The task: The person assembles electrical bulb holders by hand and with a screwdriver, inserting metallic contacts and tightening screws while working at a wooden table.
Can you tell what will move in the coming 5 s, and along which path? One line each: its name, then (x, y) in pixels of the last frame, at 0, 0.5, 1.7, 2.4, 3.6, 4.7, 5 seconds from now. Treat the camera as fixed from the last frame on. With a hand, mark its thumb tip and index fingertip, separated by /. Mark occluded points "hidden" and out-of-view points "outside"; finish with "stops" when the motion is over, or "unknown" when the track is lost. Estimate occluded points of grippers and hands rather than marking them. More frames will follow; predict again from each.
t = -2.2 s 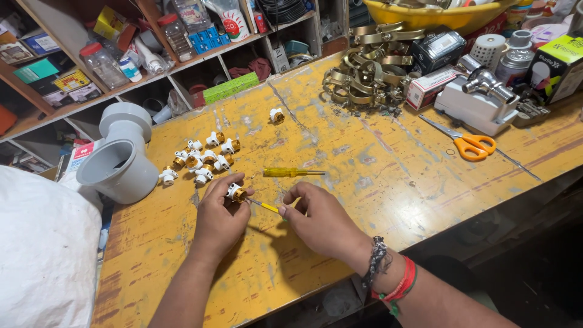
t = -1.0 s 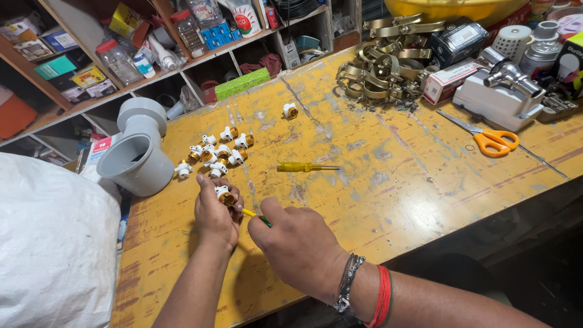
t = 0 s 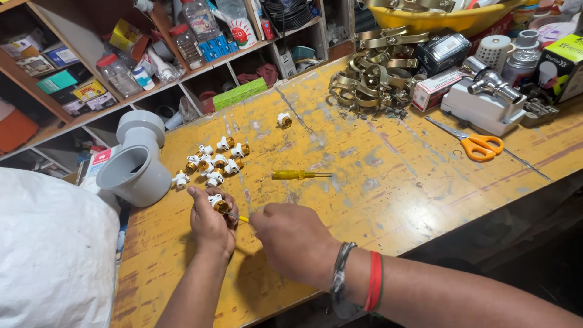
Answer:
green-handled screwdriver with yellow shaft sleeve: (246, 220) (245, 217) (252, 180) (256, 163) (239, 182) stops
white and brass bulb holder: (219, 204) (219, 203) (213, 202) (236, 211) (198, 207) stops
left hand: (189, 187)/(219, 195) (191, 187)/(220, 194) (184, 187)/(210, 193) (235, 187)/(241, 186) (192, 182)/(198, 182) (198, 184)/(205, 188) (193, 183)/(202, 186)
right hand: (260, 235)/(264, 229) (264, 238)/(263, 230) (265, 177)/(258, 174) (245, 178)/(250, 170) (242, 192)/(232, 179) (247, 189)/(244, 183) (247, 188)/(245, 183)

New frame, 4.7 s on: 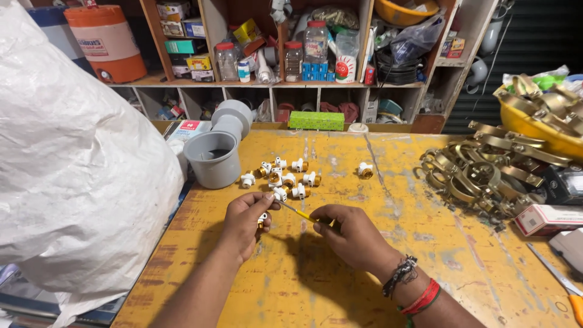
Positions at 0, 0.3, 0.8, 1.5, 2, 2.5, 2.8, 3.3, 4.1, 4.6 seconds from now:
green-handled screwdriver with yellow shaft sleeve: (311, 219) (311, 219) (302, 225) (297, 228) (298, 228) (299, 229) (305, 231) (305, 229) (304, 233) (312, 225)
white and brass bulb holder: (262, 220) (260, 221) (249, 206) (256, 208) (259, 209) (262, 210) (265, 213) (241, 210) (259, 216) (265, 215)
left hand: (270, 197)/(273, 203) (267, 195)/(272, 201) (241, 191)/(249, 191) (248, 191)/(256, 193) (252, 190)/(260, 193) (257, 192)/(263, 193) (260, 194)/(268, 196) (240, 198)/(247, 203) (255, 196)/(263, 200) (262, 199)/(271, 203)
right hand: (317, 227)/(314, 219) (317, 227)/(315, 219) (313, 235)/(309, 225) (305, 238)/(302, 229) (305, 238)/(302, 230) (307, 238)/(304, 231) (308, 241)/(306, 230) (304, 240)/(310, 232) (301, 238)/(314, 233) (326, 240)/(326, 241)

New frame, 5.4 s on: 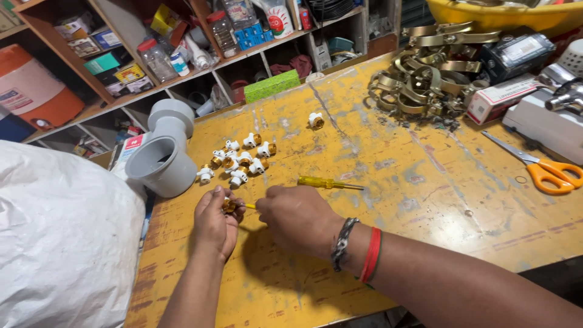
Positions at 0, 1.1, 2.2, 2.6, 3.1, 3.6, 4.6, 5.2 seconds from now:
green-handled screwdriver with yellow shaft sleeve: (253, 207) (272, 189) (283, 156) (265, 209) (271, 209) (270, 207) (262, 203) (264, 206)
white and brass bulb holder: (229, 206) (217, 199) (243, 173) (235, 178) (242, 175) (243, 175) (244, 173) (239, 176)
left hand: (217, 188)/(225, 193) (200, 188)/(213, 188) (232, 159)/(241, 163) (228, 165)/(234, 168) (237, 163)/(242, 167) (239, 162)/(242, 165) (228, 158)/(242, 165) (227, 160)/(238, 167)
right hand: (263, 218)/(268, 215) (274, 199)/(277, 188) (286, 162)/(290, 152) (270, 218)/(270, 209) (280, 217)/(275, 205) (278, 218)/(273, 206) (273, 223)/(272, 217) (269, 213)/(270, 202)

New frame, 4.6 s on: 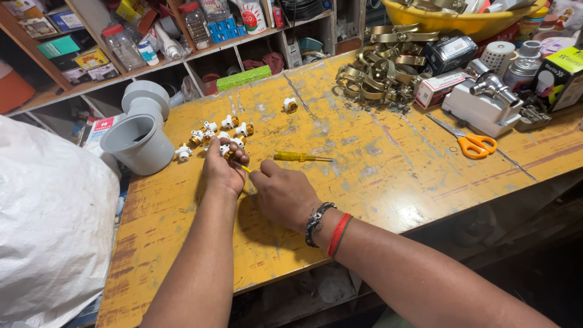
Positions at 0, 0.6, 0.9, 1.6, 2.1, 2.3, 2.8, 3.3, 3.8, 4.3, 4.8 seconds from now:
left hand: (212, 137)/(225, 143) (210, 140)/(221, 146) (208, 140)/(221, 147) (210, 143)/(222, 150) (204, 144)/(220, 148) (201, 144)/(221, 147) (201, 142)/(224, 146) (202, 141)/(225, 147) (220, 139)/(230, 146) stops
right hand: (259, 188)/(258, 183) (254, 181)/(255, 172) (256, 195)/(253, 188) (255, 191)/(252, 185) (251, 183)/(252, 176) (254, 183)/(255, 175) (256, 180)/(254, 173) (257, 179)/(254, 172) (258, 175)/(256, 171) stops

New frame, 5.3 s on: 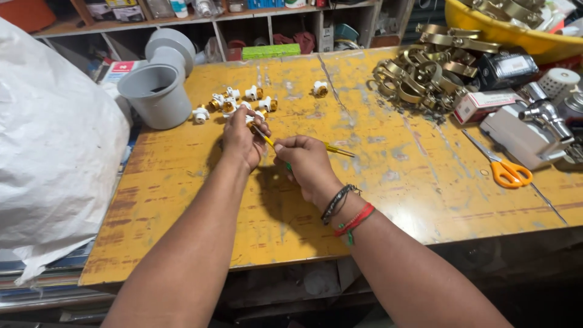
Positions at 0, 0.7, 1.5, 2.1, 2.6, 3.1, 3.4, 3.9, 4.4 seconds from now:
green-handled screwdriver with yellow shaft sleeve: (273, 146) (330, 96) (322, 108) (322, 107) (326, 97) (326, 86) (315, 110) (310, 112) (309, 111)
white and brass bulb holder: (251, 121) (267, 119) (159, 90) (151, 93) stops
white and brass bulb holder: hidden (236, 108) (236, 108) (238, 109) (271, 115) (269, 120) (269, 121) (275, 123) (276, 122)
left hand: (245, 105)/(251, 112) (260, 107)/(268, 100) (156, 64)/(140, 43) (241, 121)/(229, 112) (273, 132)/(271, 114) (286, 131)/(280, 126) (286, 131)/(278, 124) (280, 134)/(278, 123) (278, 134)/(278, 122)
right hand: (277, 145)/(276, 144) (332, 99)/(333, 92) (326, 115)/(324, 109) (328, 116)/(324, 106) (330, 105)/(331, 96) (339, 94)/(340, 89) (329, 114)/(331, 109) (321, 119)/(322, 112) (320, 119)/(321, 112)

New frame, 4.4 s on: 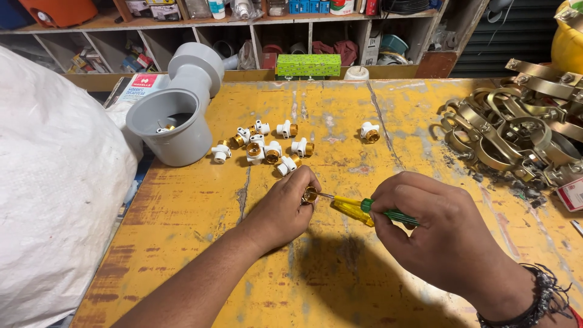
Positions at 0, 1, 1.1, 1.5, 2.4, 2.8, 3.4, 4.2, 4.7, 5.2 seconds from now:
green-handled screwdriver with yellow shaft sleeve: (362, 204) (354, 216) (351, 212) (349, 208) (348, 208) (350, 207) (355, 206) (351, 205) stops
left hand: (310, 203)/(312, 189) (309, 205)/(310, 194) (316, 202)/(310, 193) (320, 201)/(310, 192) stops
right hand: (376, 217)/(381, 211) (368, 229)/(354, 208) (361, 225)/(358, 210) (360, 225)/(365, 205) (363, 229)/(373, 200) (365, 231)/(375, 199) (368, 224)/(373, 202) (366, 223)/(373, 200) (362, 228)/(368, 201) (367, 222)/(372, 199)

